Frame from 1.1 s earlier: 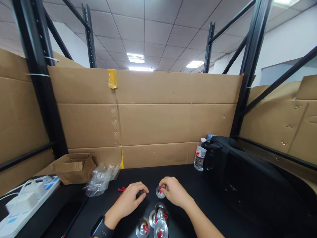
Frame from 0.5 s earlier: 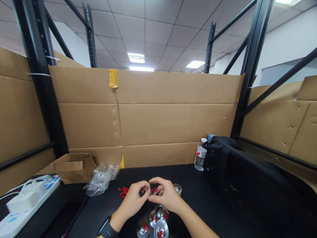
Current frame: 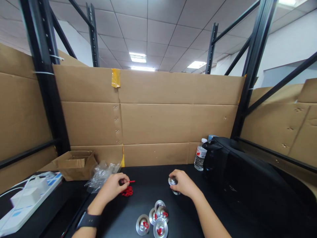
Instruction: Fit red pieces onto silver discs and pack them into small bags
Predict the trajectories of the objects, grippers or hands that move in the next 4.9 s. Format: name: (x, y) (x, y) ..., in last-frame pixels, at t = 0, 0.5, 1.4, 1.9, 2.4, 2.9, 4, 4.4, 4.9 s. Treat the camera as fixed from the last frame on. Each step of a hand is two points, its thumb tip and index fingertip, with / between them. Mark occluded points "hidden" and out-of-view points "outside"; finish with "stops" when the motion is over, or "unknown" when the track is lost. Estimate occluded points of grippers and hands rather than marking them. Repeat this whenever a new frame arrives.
silver disc: (172, 181) (176, 188) (177, 188) (178, 188) (178, 188) hidden hidden hidden hidden
silver disc: (159, 206) (159, 206) (161, 189) (153, 182) (155, 183) (173, 183) (178, 188) stops
silver disc: (163, 214) (163, 214) (163, 214) (163, 214) (163, 214) (163, 214) (166, 209) (160, 188) (153, 187)
red plastic pin: hidden hidden (163, 186) (153, 183) (152, 185) (131, 184) hidden hidden hidden
red plastic pin: (165, 214) (165, 214) (165, 214) (165, 214) (165, 214) (165, 214) (166, 209) (162, 184) (158, 184)
left hand: (128, 185)/(130, 186) (124, 188)/(126, 187) (140, 184)/(141, 186) (152, 188)/(154, 186) (150, 186)/(150, 188) (128, 184)/(128, 186) (131, 183)/(131, 187) (148, 186)/(150, 185) (154, 189)/(156, 188)
right hand: (173, 189)/(169, 180) (177, 196)/(173, 186) (163, 187)/(159, 186) (152, 188)/(157, 185) (150, 190)/(155, 181) (170, 189)/(172, 182) (169, 222)/(163, 206) (157, 192)/(159, 183) (153, 187)/(154, 179)

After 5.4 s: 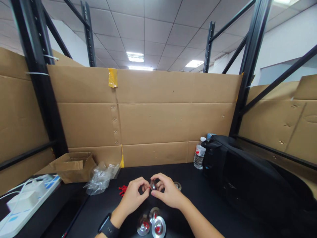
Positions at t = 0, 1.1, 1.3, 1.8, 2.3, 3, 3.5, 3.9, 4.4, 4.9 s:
silver disc: (154, 186) (174, 187) (177, 187) (177, 187) (177, 187) (177, 187) (177, 187) (177, 187) hidden hidden
silver disc: (158, 227) (158, 227) (157, 228) (157, 218) (155, 188) (149, 192) (148, 187) (154, 190) (174, 186) (175, 185)
red plastic pin: (150, 187) (127, 189) hidden hidden hidden hidden hidden hidden hidden hidden
red plastic pin: (158, 229) (158, 229) (157, 229) (159, 209) (153, 184) (150, 188) (148, 187) (146, 190) (129, 186) hidden
left hand: (147, 189)/(148, 191) (128, 184)/(129, 186) (130, 183)/(132, 185) (136, 183)/(137, 186) (150, 189)/(152, 185) (148, 188)/(148, 192) (146, 190)/(146, 187) (143, 190)/(145, 189) (126, 186)/(128, 186) (128, 187)/(131, 187)
right hand: (153, 193)/(151, 181) (167, 205)/(161, 187) outside/(148, 212) (157, 225)/(154, 216) (154, 187)/(159, 185) (149, 193)/(154, 186) (148, 197)/(149, 185) (155, 199)/(153, 187) (176, 194)/(172, 183) (170, 194)/(167, 183)

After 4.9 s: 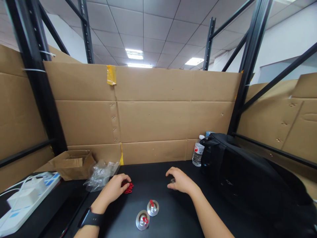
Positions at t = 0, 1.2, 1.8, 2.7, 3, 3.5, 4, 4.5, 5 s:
silver disc: (153, 208) (148, 185) (166, 174) (174, 182) (174, 182) stops
silver disc: (143, 220) (143, 220) (143, 220) (144, 220) (149, 208) (151, 193) (152, 179) (152, 184) (154, 180)
red plastic pin: (152, 204) (152, 184) (133, 180) hidden hidden hidden hidden hidden hidden
red plastic pin: (145, 219) (145, 219) (145, 219) (147, 217) (151, 205) (154, 190) (155, 177) (154, 185) (149, 180)
left hand: (128, 184)/(131, 184) (149, 187)/(148, 189) (131, 184)/(133, 184) (146, 219)/(149, 214) (150, 204)/(153, 207) (150, 189)/(152, 190) (151, 183)/(151, 181) (150, 183)/(151, 186) (146, 177)/(146, 181)
right hand: (169, 191)/(166, 180) (149, 189)/(151, 183) (164, 179)/(163, 171) (173, 184)/(171, 178) (165, 186)/(163, 181) (151, 203)/(149, 190) (152, 185)/(153, 171) (150, 193)/(148, 178) (152, 189)/(150, 175)

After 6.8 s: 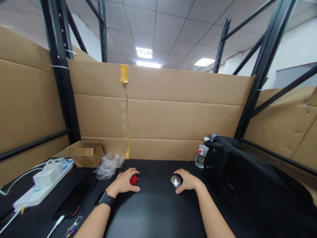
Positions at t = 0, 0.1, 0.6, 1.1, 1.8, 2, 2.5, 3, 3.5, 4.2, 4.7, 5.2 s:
silver disc: (176, 180) (176, 180) (176, 180) (176, 180) (176, 180) (176, 180) (176, 180) (176, 180) (176, 180) (176, 179) (176, 180) (157, 166)
red plastic pin: hidden hidden hidden hidden hidden hidden hidden hidden hidden (138, 173) (152, 171) (150, 171)
left hand: (137, 191)/(139, 173) (137, 191)/(139, 174) (138, 191)/(140, 174) (143, 180)/(141, 175) (140, 175)/(138, 169) (139, 185)/(131, 166) (133, 197)/(120, 184) (133, 201)/(121, 186) (133, 187)/(129, 174) (137, 175)/(138, 174) (152, 174)/(150, 176) (152, 174)/(151, 172)
right hand: (179, 196)/(174, 175) (179, 196)/(173, 175) (176, 194)/(173, 176) (163, 181)/(165, 167) (166, 179)/(167, 171) (168, 183)/(173, 171) (174, 193)/(188, 183) (175, 197)/(186, 185) (172, 189)/(183, 176) (175, 186)/(173, 175) (175, 185)/(174, 176) (155, 174)/(156, 163)

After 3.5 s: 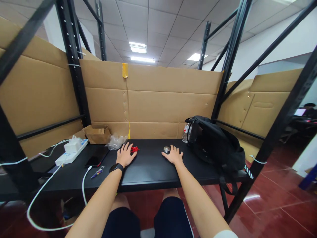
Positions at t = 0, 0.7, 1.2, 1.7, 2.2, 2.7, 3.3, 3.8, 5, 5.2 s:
silver disc: (166, 149) (166, 148) (166, 148) (152, 138) (152, 141) (150, 141) (148, 142) (149, 143) (156, 146) (157, 146)
red plastic pin: hidden (139, 144) (149, 142) (148, 142) (147, 142) (149, 143) (149, 143) (150, 142) (157, 144) (157, 144)
left hand: (136, 152)/(132, 145) (138, 145)/(139, 145) (149, 143)/(148, 145) (149, 143)/(148, 143) (147, 142)/(148, 143) (149, 143)/(149, 143) (148, 143)/(148, 143) (148, 142)/(149, 143) (134, 144)/(135, 144) (136, 146)/(136, 146)
right hand: (163, 152)/(171, 145) (165, 151)/(164, 145) (166, 150)/(165, 146) (151, 141)/(152, 136) (150, 144)/(152, 138) (149, 145)/(151, 139) (149, 146)/(150, 140) (151, 142)/(150, 143) (158, 143)/(158, 145) (160, 146)/(161, 145)

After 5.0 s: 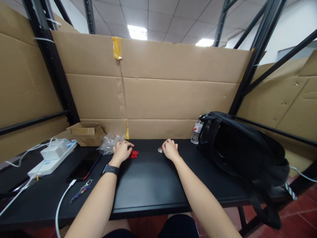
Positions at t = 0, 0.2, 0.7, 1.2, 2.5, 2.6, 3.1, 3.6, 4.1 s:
silver disc: hidden hidden (173, 152) (168, 145) (151, 146) stops
red plastic pin: hidden hidden (136, 151) (140, 145) (149, 148) (150, 147) stops
left hand: (132, 147)/(134, 147) (135, 150)/(135, 150) (134, 151)/(135, 152) (139, 146)/(139, 146) (150, 148)/(151, 149) stops
right hand: (163, 146)/(163, 148) (165, 150)/(167, 148) (173, 157)/(171, 149) (167, 149)/(167, 142) (151, 152)/(153, 144) (151, 152)/(153, 145) (151, 152)/(153, 145) (150, 151)/(153, 147) (153, 146)/(152, 147)

